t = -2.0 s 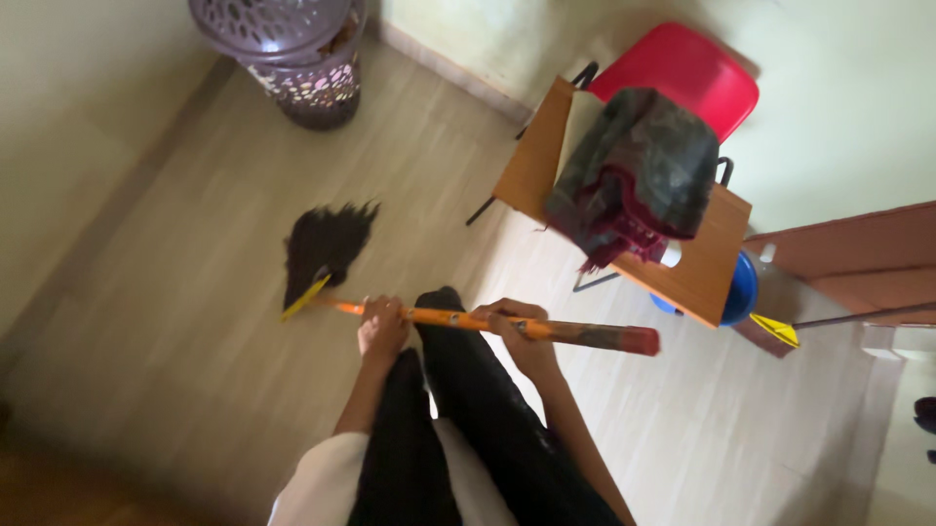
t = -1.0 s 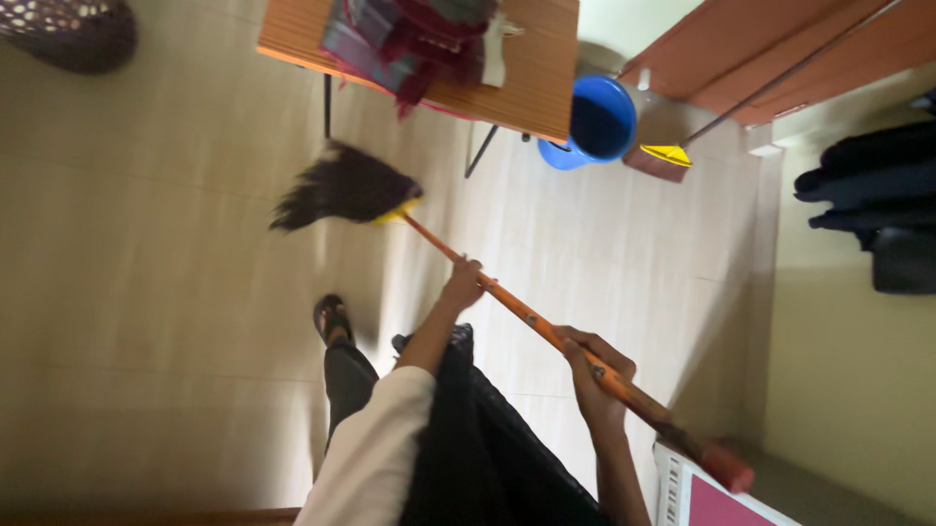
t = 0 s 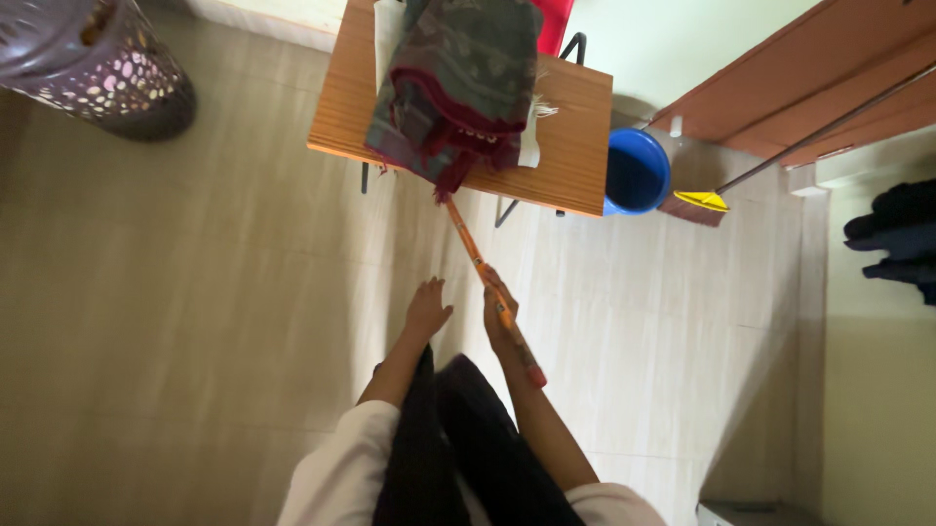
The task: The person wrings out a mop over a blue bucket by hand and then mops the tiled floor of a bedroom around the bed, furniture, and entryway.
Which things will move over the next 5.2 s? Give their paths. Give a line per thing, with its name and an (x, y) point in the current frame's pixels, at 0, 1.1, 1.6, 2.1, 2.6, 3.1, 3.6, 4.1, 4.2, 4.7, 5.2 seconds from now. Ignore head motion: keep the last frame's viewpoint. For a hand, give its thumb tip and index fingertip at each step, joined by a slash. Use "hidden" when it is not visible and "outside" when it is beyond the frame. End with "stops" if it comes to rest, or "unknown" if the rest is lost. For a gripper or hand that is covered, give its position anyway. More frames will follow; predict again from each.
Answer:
orange-handled string mop: (468, 241) (571, 383) (591, 420) (449, 460) outside (538, 433) (730, 443) (630, 463) (586, 483) outside (545, 408)
left hand: (454, 307)/(441, 274) (568, 365)/(535, 342) (579, 403)/(573, 393) (461, 433)/(452, 428) (402, 481)/(365, 490) (546, 387)/(512, 376) (698, 421)/(688, 402) (621, 436)/(602, 427) (581, 451)/(560, 445) (468, 506)/(449, 516) (526, 369)/(483, 366)
right hand: (487, 288)/(486, 274) (661, 484)/(659, 467) (727, 501)/(712, 488) (581, 482)/(564, 475) outside (671, 512)/(658, 502) outside (805, 523)/(782, 514) (745, 525)/(726, 518) outside (670, 432)/(658, 428)

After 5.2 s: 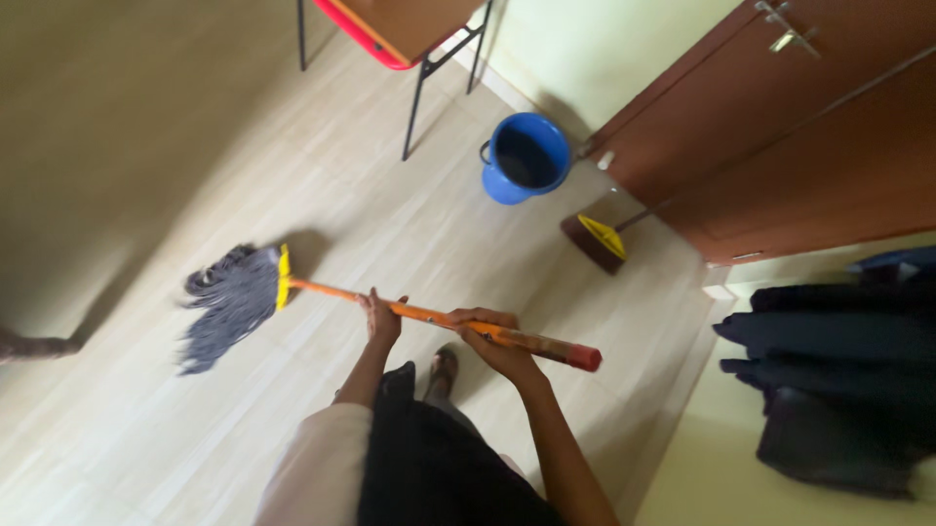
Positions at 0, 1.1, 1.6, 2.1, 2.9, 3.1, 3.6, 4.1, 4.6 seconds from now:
orange-handled string mop: (389, 307) (488, 291) (389, 411) (423, 429) (641, 340) (610, 352) (516, 461) (579, 380) (710, 272)
left hand: (404, 301)/(371, 279) (495, 290)/(490, 283) (401, 398)/(390, 393) (426, 396)/(401, 399) (636, 324)/(622, 319) (603, 332)/(591, 333) (519, 432)/(511, 433) (571, 346)/(534, 357) (698, 254)/(667, 245)
right hand: (462, 332)/(454, 324) (586, 284)/(576, 289) (442, 393)/(442, 392) (485, 427)/(477, 427) (749, 342)/(734, 340) (722, 344)/(713, 348) (607, 447)/(605, 448) (703, 391)/(691, 391) (854, 283)/(838, 278)

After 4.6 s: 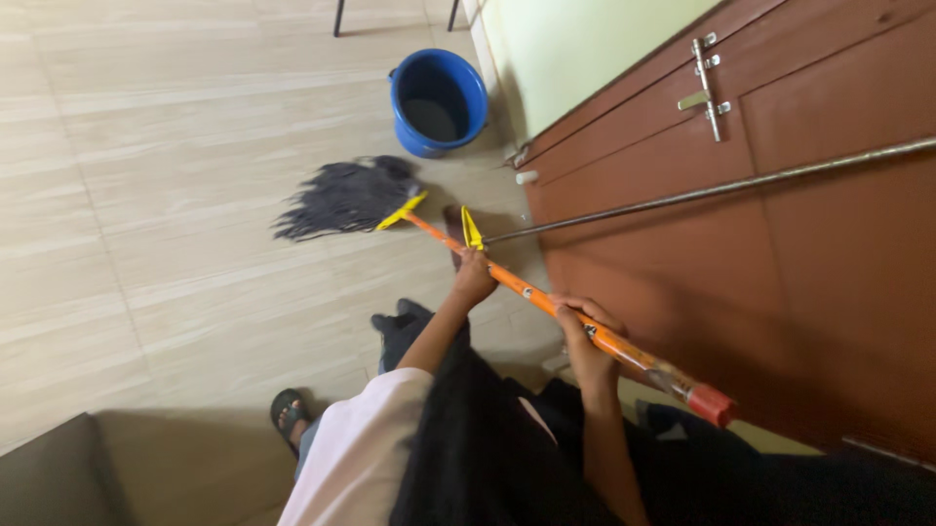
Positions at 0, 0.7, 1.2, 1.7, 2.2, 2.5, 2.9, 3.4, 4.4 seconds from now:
orange-handled string mop: (490, 269) (436, 290) (289, 399) (271, 397) (387, 304) (393, 333) (353, 412) (392, 276) (370, 258)
left hand: (507, 265)/(489, 246) (454, 294)/(445, 286) (320, 381)/(302, 386) (302, 366)/(272, 368) (408, 284)/(397, 285) (410, 324)/(401, 327) (383, 393)/(370, 390) (407, 252)/(375, 243) (376, 256)/(374, 239)
right hand: (560, 308)/(555, 300) (543, 304)/(529, 304) (348, 391)/(342, 394) (319, 393)/(314, 397) (432, 316)/(424, 314) (470, 308)/(460, 315) (395, 387)/(390, 393) (425, 283)/(417, 285) (368, 277)/(370, 271)

